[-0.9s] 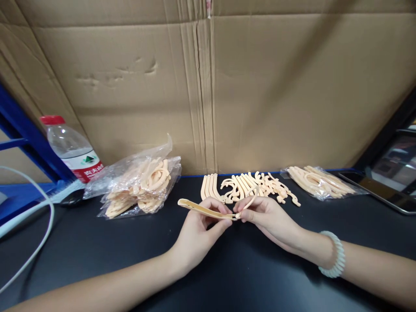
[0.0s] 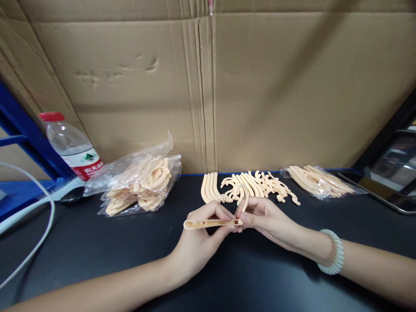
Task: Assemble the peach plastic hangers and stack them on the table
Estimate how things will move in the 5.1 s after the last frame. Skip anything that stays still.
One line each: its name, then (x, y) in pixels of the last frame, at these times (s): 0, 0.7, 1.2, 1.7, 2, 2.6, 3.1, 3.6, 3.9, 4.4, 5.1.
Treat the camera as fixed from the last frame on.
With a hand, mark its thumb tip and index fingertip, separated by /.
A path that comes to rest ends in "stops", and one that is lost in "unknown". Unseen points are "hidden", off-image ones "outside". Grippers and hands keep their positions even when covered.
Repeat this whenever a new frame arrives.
peach plastic hanger arm: (211, 224) (207, 210) (206, 208) (202, 206) (202, 206) (200, 205) (201, 207) (201, 207) (200, 206) (205, 210) (208, 210)
peach plastic hanger hook: (245, 206) (248, 205) (237, 201) (230, 198) (229, 197) (226, 197) (227, 198) (225, 199) (228, 198) (231, 202) (235, 211)
peach plastic hanger arm: (238, 185) (238, 185) (238, 185) (238, 185) (238, 184) (245, 183) (247, 178) (252, 192) (256, 206) (282, 201) (270, 208)
left hand: (238, 222)/(231, 228) (238, 223)/(227, 225) (239, 223)/(236, 224) (237, 219)/(230, 219) (236, 220)/(230, 218) (236, 218)/(229, 217) (235, 218)/(228, 218) (236, 220)/(228, 219) (236, 218)/(228, 218) (239, 224)/(232, 223) (245, 232)/(238, 231)
right hand: (240, 217)/(241, 219) (237, 218)/(242, 224) (247, 201)/(242, 202) (243, 204)/(235, 206) (242, 201)/(238, 205) (254, 183)/(248, 185) (259, 185)/(252, 183) (265, 195)/(263, 197) (269, 208)/(256, 206) (255, 215)/(254, 207) (248, 232)/(248, 226)

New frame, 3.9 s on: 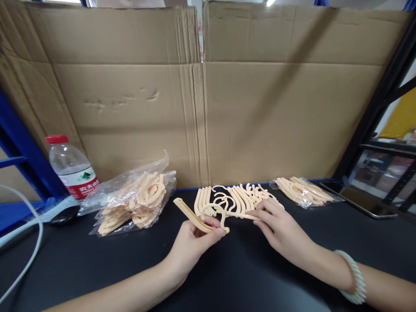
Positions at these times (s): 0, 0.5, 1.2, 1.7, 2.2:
peach plastic hanger arm: (194, 219) (199, 224) (200, 223) (206, 230) (206, 234)
peach plastic hanger hook: (218, 211) (222, 214) (223, 223) (228, 233) (229, 234)
peach plastic hanger arm: (242, 216) (260, 209) (249, 216) (249, 222) (247, 225)
left hand: (227, 230)/(221, 230) (230, 235)/(224, 235) (235, 242)/(229, 242) (236, 255)/(234, 253) (236, 256)/(232, 256)
right hand: (257, 219)/(246, 218) (244, 225)/(244, 219) (238, 242)/(238, 237) (237, 249)/(237, 246) (236, 255)/(236, 250)

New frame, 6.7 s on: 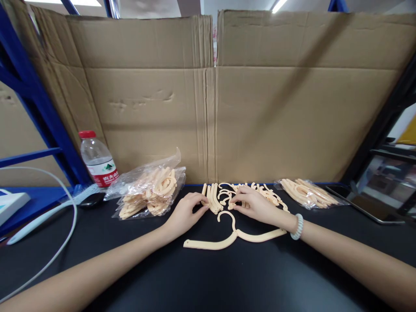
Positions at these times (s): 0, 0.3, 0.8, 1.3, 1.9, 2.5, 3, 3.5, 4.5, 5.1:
peach plastic hanger arm: (204, 194) (199, 188) (224, 206) (252, 235) (251, 255) (253, 272) (216, 242) (217, 247) (213, 234) (212, 228)
peach plastic hanger hook: (230, 200) (239, 188) (246, 208) (255, 217) (258, 220) (255, 216) (258, 215) (250, 220) (253, 220) (241, 221)
left hand: (207, 206)/(210, 206) (202, 200)/(209, 199) (229, 244)/(234, 242) (229, 250)/(235, 255) (229, 245)/(226, 251) (233, 256)/(229, 265) (237, 248)/(227, 242) (237, 249)/(225, 248) (237, 244)/(223, 241) (246, 251)/(237, 247)
right hand: (234, 205)/(231, 206) (242, 185)/(239, 187) (253, 203)/(247, 206) (255, 215)/(257, 221) (255, 215)/(260, 224) (256, 214)/(266, 211) (249, 220)/(249, 220) (244, 236)/(242, 236) (243, 238)/(242, 240) (242, 233)/(242, 230)

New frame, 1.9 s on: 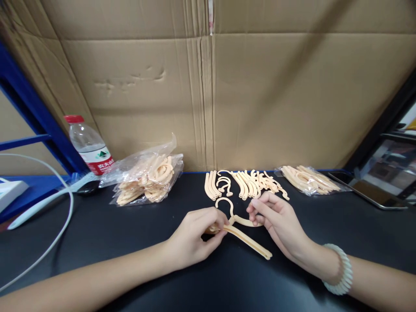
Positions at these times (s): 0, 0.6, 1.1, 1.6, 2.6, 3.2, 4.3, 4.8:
peach plastic hanger arm: (247, 240) (248, 256) (211, 227) (212, 233) (208, 220) (207, 214) (198, 210) (198, 210)
peach plastic hanger hook: (255, 206) (252, 202) (256, 201) (247, 206) (250, 206) (237, 207) (231, 200) (227, 202)
peach plastic hanger arm: (239, 185) (239, 185) (239, 185) (239, 185) (239, 185) (239, 185) (252, 179) (254, 175)
left hand: (225, 230)/(221, 236) (228, 240)/(224, 250) (233, 233)/(223, 228) (232, 234)/(220, 234) (232, 229)/(218, 227) (241, 237)/(233, 232) (234, 226)/(228, 227) (232, 226)/(226, 225)
right hand: (253, 201)/(257, 210) (253, 200)/(264, 197) (246, 206)/(246, 206) (240, 222)/(238, 222) (239, 224)/(238, 225) (238, 219)/(238, 216) (261, 170)/(255, 172) (252, 196)/(252, 183)

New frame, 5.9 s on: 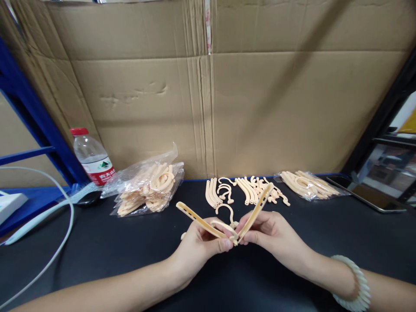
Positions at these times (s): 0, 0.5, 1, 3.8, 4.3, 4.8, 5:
peach plastic hanger arm: (203, 224) (203, 224) (201, 217) (213, 225) stops
peach plastic hanger hook: (226, 227) (224, 230) (226, 212) (227, 204) stops
peach plastic hanger arm: (255, 213) (251, 216) (249, 213) (261, 219) stops
left hand: (239, 245)/(234, 243) (236, 247)/(232, 242) (234, 234)/(226, 232) (212, 187)/(209, 183) stops

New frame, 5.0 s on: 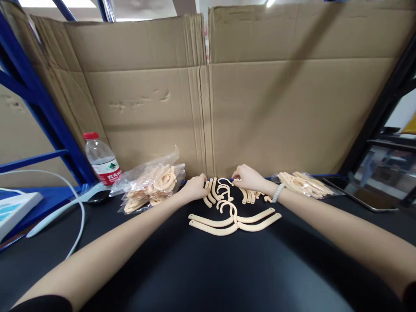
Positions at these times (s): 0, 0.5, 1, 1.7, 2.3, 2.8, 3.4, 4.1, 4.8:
peach plastic hanger arm: (205, 194) (205, 193) (200, 188) (210, 222) (212, 226) (212, 227) (213, 238) (216, 236) (214, 226)
peach plastic hanger hook: (226, 179) (225, 174) (240, 175) (260, 204) (255, 208) (253, 207) (251, 215) (250, 212) (249, 210)
right hand: (231, 181)/(233, 182) (232, 176)/(236, 177) (244, 195)/(249, 200) (247, 217)/(247, 215) (246, 225)/(245, 225) (244, 226)/(243, 225) (239, 239)/(242, 236) (243, 237)/(243, 235) (243, 226)/(244, 236)

